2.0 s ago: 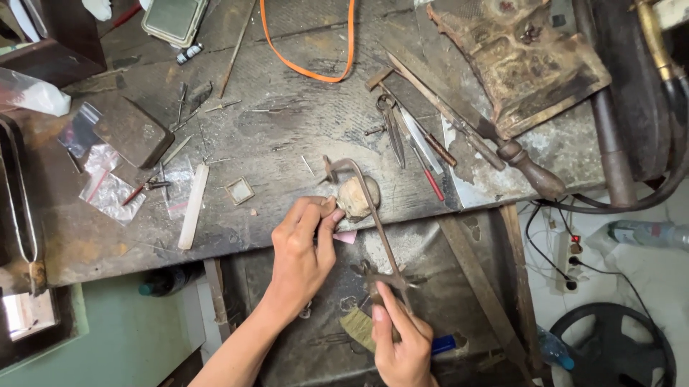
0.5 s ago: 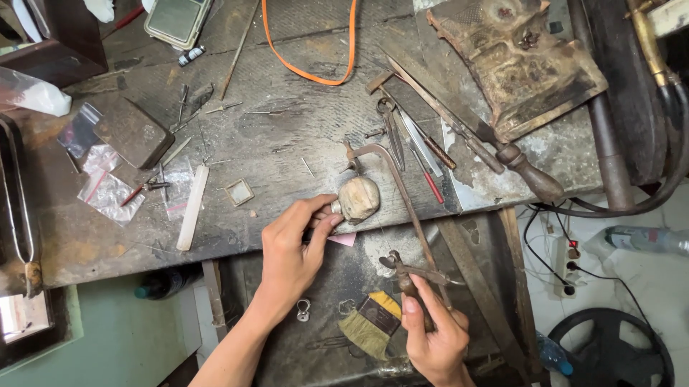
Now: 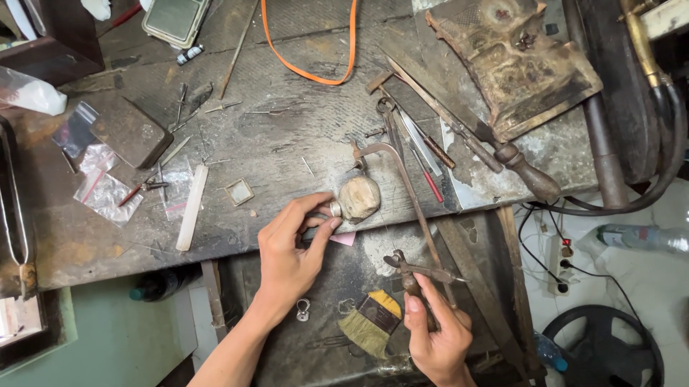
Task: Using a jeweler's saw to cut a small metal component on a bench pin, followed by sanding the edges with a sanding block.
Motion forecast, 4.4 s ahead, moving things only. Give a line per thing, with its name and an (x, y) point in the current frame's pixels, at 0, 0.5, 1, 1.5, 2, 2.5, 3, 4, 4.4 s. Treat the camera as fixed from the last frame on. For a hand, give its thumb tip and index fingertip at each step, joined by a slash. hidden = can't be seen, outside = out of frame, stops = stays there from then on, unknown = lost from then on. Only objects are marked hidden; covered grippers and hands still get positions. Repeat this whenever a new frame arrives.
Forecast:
jeweler's saw: (420, 215) (419, 214) (426, 214) (424, 220) (367, 249) (412, 237) (451, 223) (375, 205) (371, 202)
long white stick: (192, 207) (192, 207) (192, 207) (194, 204) (325, 279) (191, 207) (171, 198) stops
left hand: (335, 217)/(330, 198) (335, 220)/(326, 191) (315, 229)/(309, 211) (192, 220)/(183, 204) (315, 290)/(326, 262) (190, 220)/(166, 196) (315, 218)/(322, 199) (334, 212)/(335, 205) (333, 210)/(335, 207)
right hand: (412, 302)/(419, 277) (412, 305)/(420, 279) (417, 308)/(424, 281) (406, 317)/(422, 289) (381, 330)/(386, 311) (398, 328)/(407, 299) (407, 324)/(452, 276) (371, 291)/(374, 264) (363, 285)/(365, 261)

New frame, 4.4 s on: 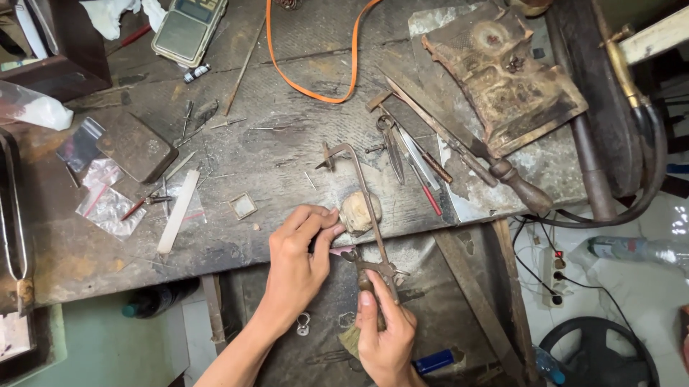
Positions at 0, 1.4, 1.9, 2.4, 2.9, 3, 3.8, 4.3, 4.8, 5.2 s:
jeweler's saw: (372, 215) (380, 234) (380, 224) (381, 227) (386, 235) (381, 221) (381, 221) (389, 243) (442, 240) (427, 232)
left hand: (337, 223)/(339, 220) (333, 223)/(335, 230) (333, 226)/(336, 233) (335, 225)/(335, 235) (333, 226)/(335, 234) (332, 226)/(335, 235) (335, 226)/(337, 235) (335, 227)/(337, 237) (337, 229)/(341, 224) (334, 230)/(341, 216)
right hand: (366, 297)/(367, 273) (374, 322)/(376, 294) (373, 306)/(374, 276) (374, 312)/(375, 280) (380, 322)/(382, 292) (376, 302)/(377, 272) (375, 304)/(375, 273) (381, 332)/(382, 301) (415, 333)/(415, 305) (405, 316)/(413, 286)

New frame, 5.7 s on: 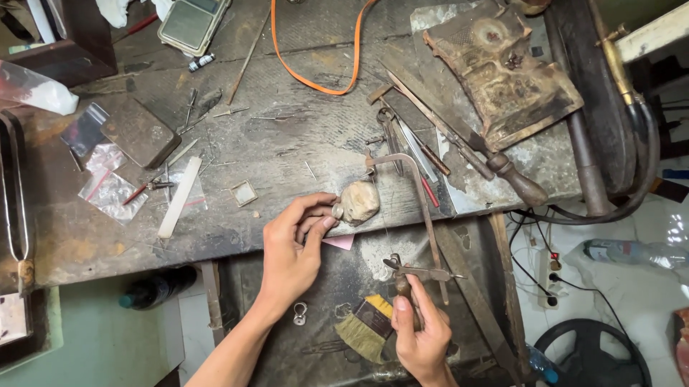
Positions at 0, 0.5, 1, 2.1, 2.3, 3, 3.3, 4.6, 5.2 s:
jeweler's saw: (427, 218) (428, 221) (428, 219) (371, 205) (371, 205) (377, 220) (375, 214) (381, 232) (372, 213)
left hand: (329, 218)/(334, 199) (329, 219)/(335, 201) (330, 216)/(338, 207) (329, 214)/(333, 210) (333, 218)/(333, 218) (332, 222)/(334, 220) (332, 221)/(336, 217) (333, 222)/(335, 223) (334, 223)/(335, 224)
right hand: (400, 304)/(409, 276) (397, 303)/(408, 274) (397, 304)/(409, 275) (364, 290)/(367, 262) (363, 289)/(367, 261) (374, 306)/(375, 277) (372, 299)/(373, 272) (381, 322)/(382, 291) (371, 299)/(371, 271)

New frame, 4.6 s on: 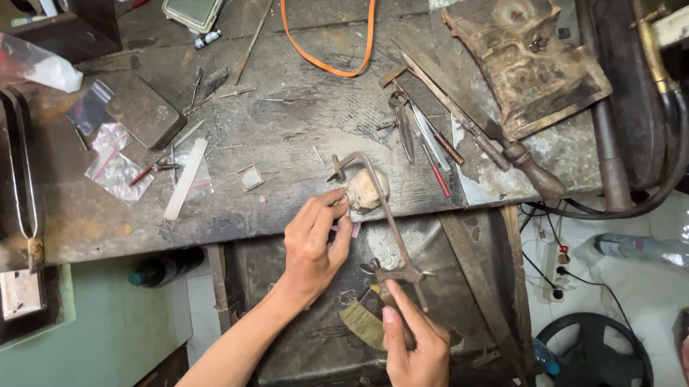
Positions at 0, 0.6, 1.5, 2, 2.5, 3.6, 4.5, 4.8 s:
jeweler's saw: (391, 221) (382, 202) (389, 221) (389, 217) (385, 214) (387, 217) (446, 210) (463, 198)
right hand: (388, 312)/(390, 281) (378, 289)/(379, 261) (386, 312)/(390, 284) (381, 303)/(385, 274) (380, 300)/(383, 272) (384, 307)/(387, 277) (416, 305)/(421, 277) (421, 282)/(435, 258)

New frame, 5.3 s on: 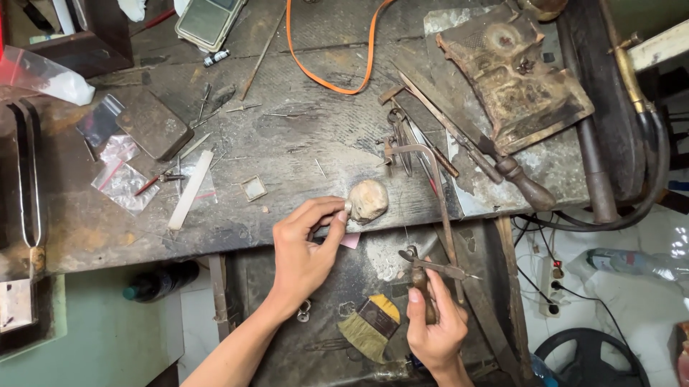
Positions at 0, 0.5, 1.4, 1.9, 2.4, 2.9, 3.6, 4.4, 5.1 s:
jeweler's saw: (445, 215) (447, 214) (427, 216) (407, 213) (391, 206) (390, 206) (390, 214) (381, 204) (389, 198)
right hand: (414, 293)/(427, 272) (413, 293)/(429, 272) (401, 299)/(421, 276) (394, 301)/(400, 275) (381, 290)/(386, 264) (378, 292)/(384, 264) (381, 301)/(385, 272) (380, 290)/(382, 263) (380, 291)/(382, 261)

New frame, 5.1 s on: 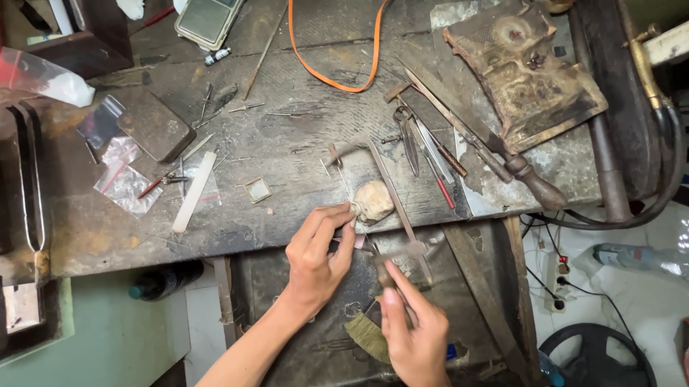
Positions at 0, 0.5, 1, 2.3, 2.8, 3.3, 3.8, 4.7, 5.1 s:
jeweler's saw: (396, 200) (392, 201) (403, 222) (437, 202) (428, 201) (429, 201) (430, 200) (430, 200) (424, 200)
left hand: (348, 220)/(352, 216) (348, 221)/(352, 218) (349, 220)/(353, 216) (354, 218)/(351, 212) (353, 218)/(357, 202) (354, 219)/(357, 201) (350, 221)/(337, 186) stops
right hand: (389, 295)/(390, 263) (386, 288)/(386, 257) (394, 314)/(395, 284) (417, 292)/(423, 267) (412, 292)/(419, 266) stops

